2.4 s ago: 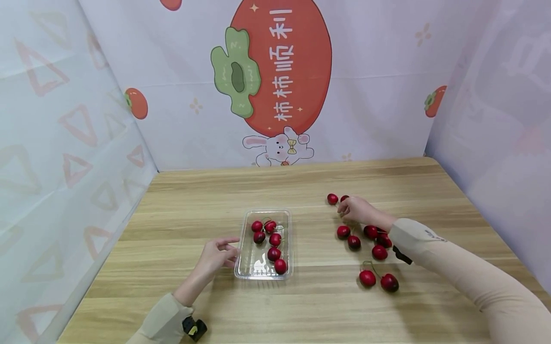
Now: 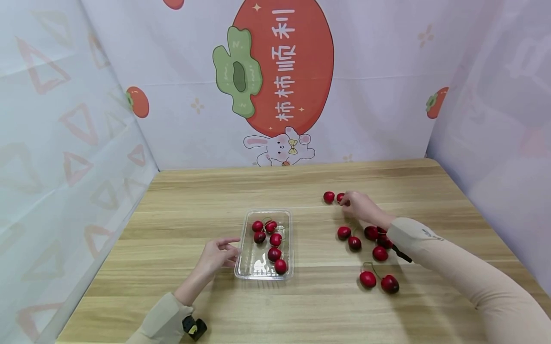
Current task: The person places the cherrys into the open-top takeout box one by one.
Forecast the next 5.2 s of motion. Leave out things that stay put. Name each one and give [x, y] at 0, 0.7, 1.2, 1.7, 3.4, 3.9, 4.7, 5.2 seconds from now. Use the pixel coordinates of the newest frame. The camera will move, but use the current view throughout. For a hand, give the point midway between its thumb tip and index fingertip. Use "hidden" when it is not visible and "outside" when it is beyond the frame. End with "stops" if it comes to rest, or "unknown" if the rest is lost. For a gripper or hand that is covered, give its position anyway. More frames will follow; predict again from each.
pair of red cherries: [335, 198] [333, 194] [327, 194] [319, 196] [277, 229] [272, 238] [267, 249] [267, 251]
right hand: [343, 209] [344, 192] [340, 191] [333, 193] [292, 223] [284, 234] [279, 246] [279, 249]

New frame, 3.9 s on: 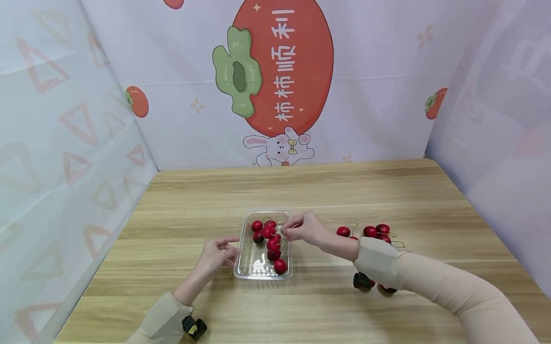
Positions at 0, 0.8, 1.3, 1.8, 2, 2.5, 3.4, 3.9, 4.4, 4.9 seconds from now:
pair of red cherries: [271, 238] [266, 249] [267, 251] stops
right hand: [284, 234] [278, 246] [278, 249] [279, 249] [278, 248] [285, 239] [318, 223] [335, 217] [349, 217] [354, 219]

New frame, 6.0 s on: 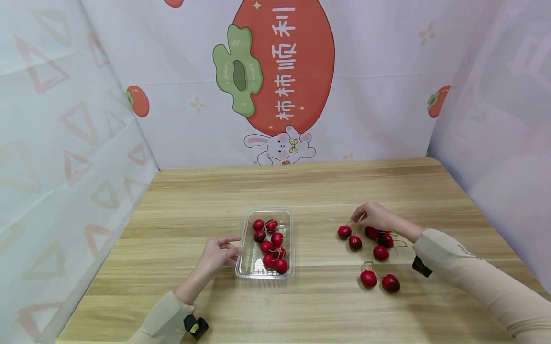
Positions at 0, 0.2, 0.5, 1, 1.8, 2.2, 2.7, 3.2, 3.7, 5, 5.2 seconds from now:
pair of red cherries: [350, 238] [350, 238] [350, 240] [350, 240] [346, 236] [343, 233] [336, 231] [325, 231] [311, 233] [273, 241] [271, 242]
right hand: [357, 223] [357, 224] [355, 224] [355, 224] [355, 221] [352, 218] [346, 215] [336, 215] [325, 217] [288, 225] [284, 228]

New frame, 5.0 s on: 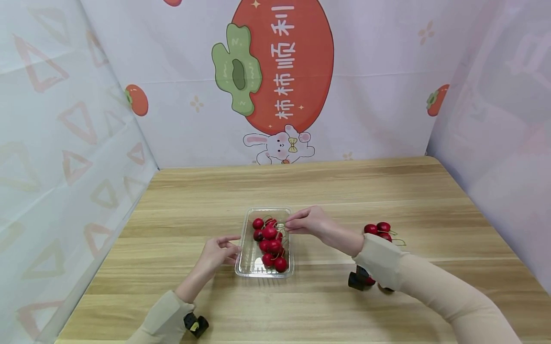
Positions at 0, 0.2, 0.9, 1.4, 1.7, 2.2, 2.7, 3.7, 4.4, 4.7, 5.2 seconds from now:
pair of red cherries: [272, 240] [270, 241] [259, 247] [257, 247] [256, 248] [256, 248] [255, 251] stops
right hand: [287, 224] [283, 227] [272, 233] [268, 236] [268, 236] [268, 238] [267, 241] [271, 236] [295, 236] [310, 234] [333, 230]

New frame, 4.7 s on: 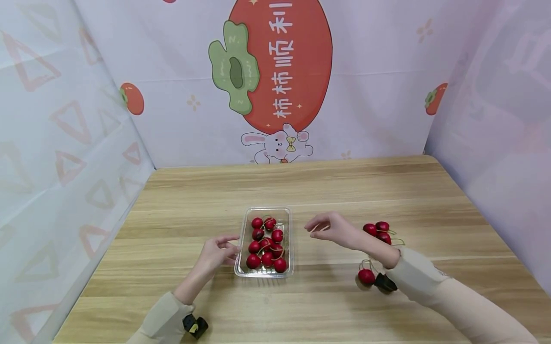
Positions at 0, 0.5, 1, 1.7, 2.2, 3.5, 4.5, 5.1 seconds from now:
pair of red cherries: [376, 227] [376, 227] [376, 227] [376, 227] [376, 227] [376, 229] [372, 223] [359, 218]
right hand: [309, 234] [333, 230] [358, 226] [381, 227] [390, 230] [393, 235] [385, 222] [373, 218]

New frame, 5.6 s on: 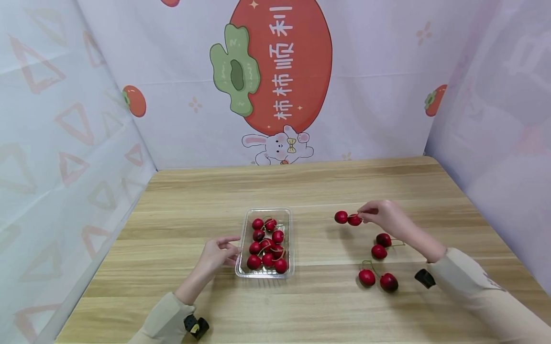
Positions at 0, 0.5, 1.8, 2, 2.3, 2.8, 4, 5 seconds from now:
pair of red cherries: [348, 218] [332, 219] [290, 224] [286, 225] [280, 228] [275, 233] [275, 237] [275, 238]
right hand: [360, 217] [344, 217] [298, 220] [293, 222] [286, 225] [282, 230] [278, 235] [288, 229]

